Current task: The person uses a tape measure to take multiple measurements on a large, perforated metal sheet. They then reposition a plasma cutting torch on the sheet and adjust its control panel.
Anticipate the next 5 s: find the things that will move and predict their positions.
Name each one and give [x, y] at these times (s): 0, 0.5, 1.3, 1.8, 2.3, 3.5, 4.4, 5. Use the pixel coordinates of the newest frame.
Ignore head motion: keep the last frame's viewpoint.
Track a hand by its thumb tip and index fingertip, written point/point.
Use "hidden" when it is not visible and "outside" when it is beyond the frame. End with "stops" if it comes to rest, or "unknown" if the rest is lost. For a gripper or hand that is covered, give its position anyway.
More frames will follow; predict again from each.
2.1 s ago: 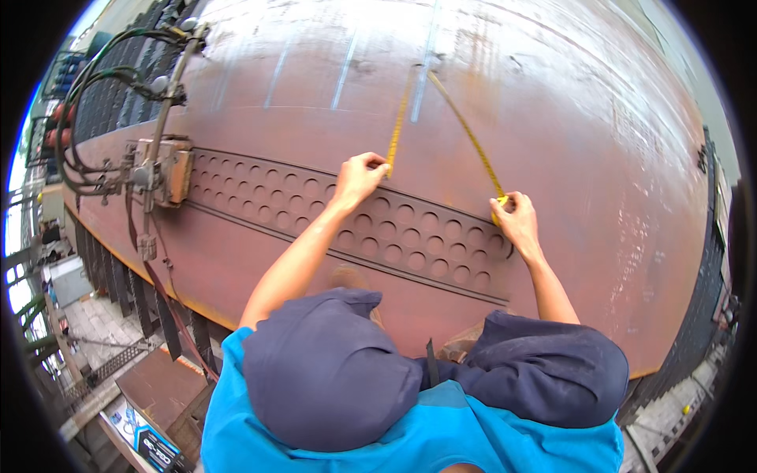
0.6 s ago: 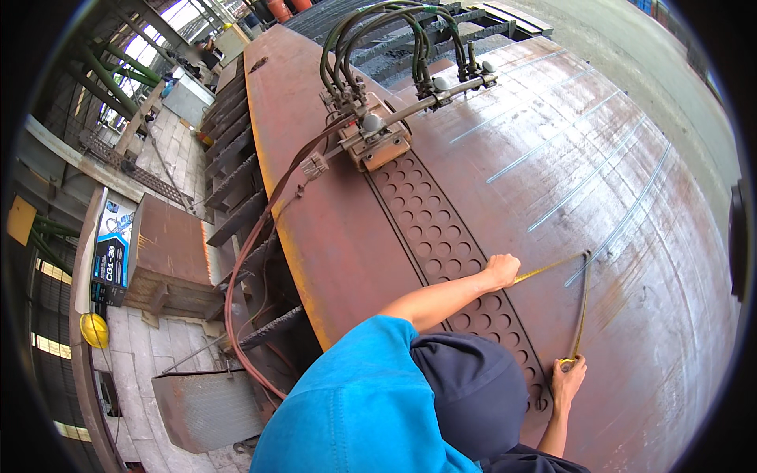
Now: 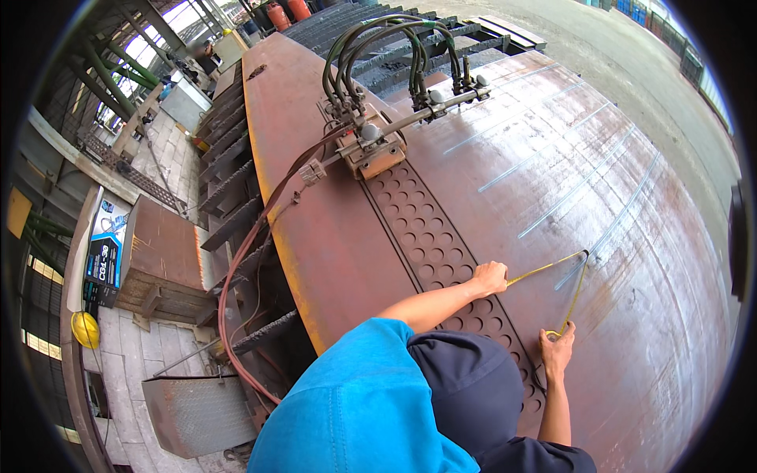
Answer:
yellow tape measure: [552, 338] [548, 330] [546, 332] [545, 332] [543, 328] [541, 331] [567, 315] [575, 310]
right hand: [545, 332]/[571, 321] [546, 325]/[570, 313] [531, 393]/[543, 376] [533, 399]/[547, 389] [535, 389]/[545, 384] [549, 383]/[554, 374] [556, 320]/[580, 308] [540, 364]/[549, 355]

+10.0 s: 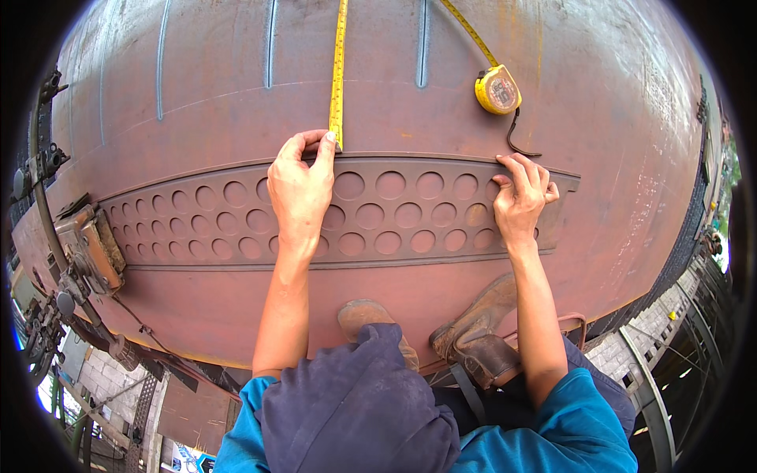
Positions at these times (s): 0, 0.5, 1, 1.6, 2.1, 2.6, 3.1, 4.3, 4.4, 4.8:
yellow tape measure: [497, 90] [497, 90] [497, 90] [498, 91] [498, 90] [497, 91] [490, 90] [238, 338] [243, 374] [314, 380]
left hand: [330, 137]/[324, 138] [330, 137]/[324, 138] [329, 138]/[324, 139] [331, 135]/[323, 135] [332, 136]/[323, 135] [331, 137]/[323, 137] [331, 134]/[325, 133] [221, 374]/[217, 354] [235, 384]/[232, 366] [300, 390]/[297, 383]
right hand: [506, 178]/[501, 160] [500, 176]/[501, 159] [498, 175]/[501, 158] [499, 176]/[501, 158] [498, 177]/[501, 159] [505, 167]/[514, 143] [470, 96]/[488, 63] [240, 352]/[228, 330] [243, 386]/[224, 366] [122, 232]/[128, 225]

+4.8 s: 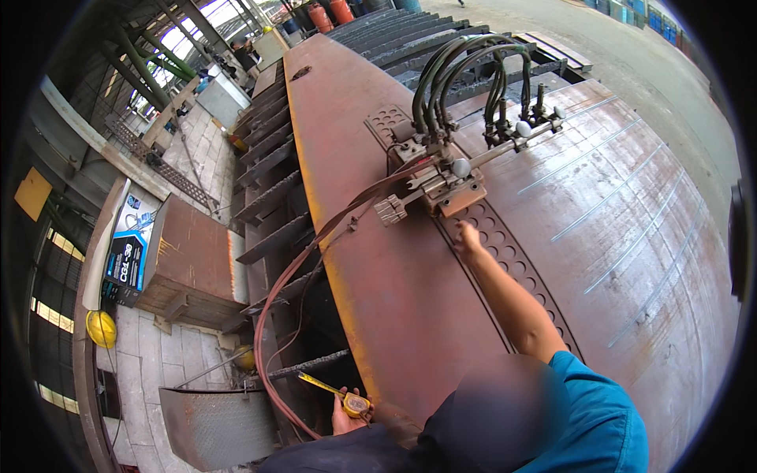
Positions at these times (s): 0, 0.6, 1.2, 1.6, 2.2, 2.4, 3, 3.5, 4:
yellow tape measure: [355, 404] [351, 409] [339, 363] [326, 348] [322, 310] [344, 304] [311, 271] [271, 251] [269, 254]
cutting torch carriage with hoses: [440, 177] [432, 190] [459, 218] [488, 267] [516, 312] [525, 313] stops
left hand: [334, 394]/[343, 390] [331, 399]/[341, 396] [321, 351]/[332, 350] [308, 332]/[320, 331] [312, 289]/[324, 291] [342, 287]/[350, 290] [299, 258]/[307, 258] [263, 238]/[270, 238] [263, 240]/[268, 242]
right hand: [456, 222]/[453, 225] [457, 213]/[454, 216] [508, 257]/[498, 257] [540, 319]/[530, 321] [552, 374]/[557, 362] [563, 378]/[569, 365] [600, 372]/[616, 366] [424, 237]/[421, 234] [361, 223]/[357, 218]

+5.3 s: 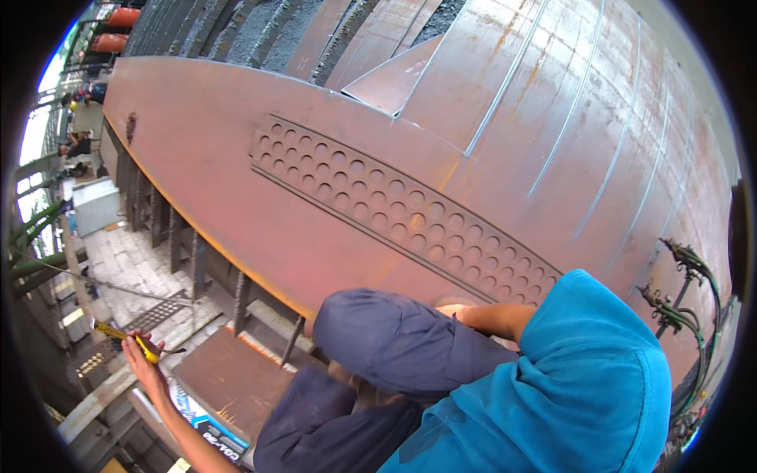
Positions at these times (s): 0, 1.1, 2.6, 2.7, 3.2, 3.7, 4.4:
yellow tape measure: [147, 349] [407, 236] [466, 269] [482, 277] [492, 257] [464, 242] [453, 242]
left hand: [128, 340]/[133, 332] [420, 222]/[423, 230] [285, 138]/[293, 135] [272, 123]/[276, 122] [355, 164]/[355, 160] [406, 156]/[405, 151] [410, 159]/[406, 156]
right hand: [435, 333]/[427, 326] [456, 307]/[470, 298] [455, 274]/[467, 257] [471, 281]/[484, 267] [490, 249]/[495, 249] [456, 239]/[474, 234] [441, 241]/[466, 232]

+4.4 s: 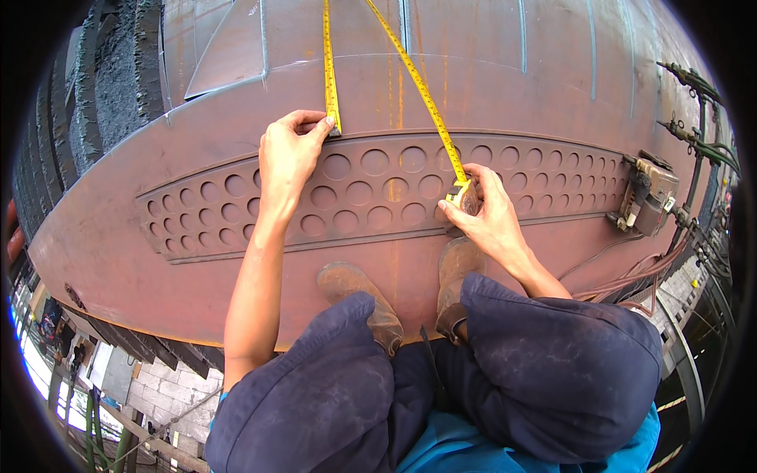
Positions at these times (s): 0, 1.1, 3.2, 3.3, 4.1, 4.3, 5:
left hand: [330, 121]/[321, 118] [328, 121]/[321, 120] [260, 247]/[256, 234] [258, 247]/[256, 234] [249, 250]/[256, 234] stops
right hand: [446, 206]/[468, 169] [388, 30]/[365, 29] [332, 25]/[335, 29] stops

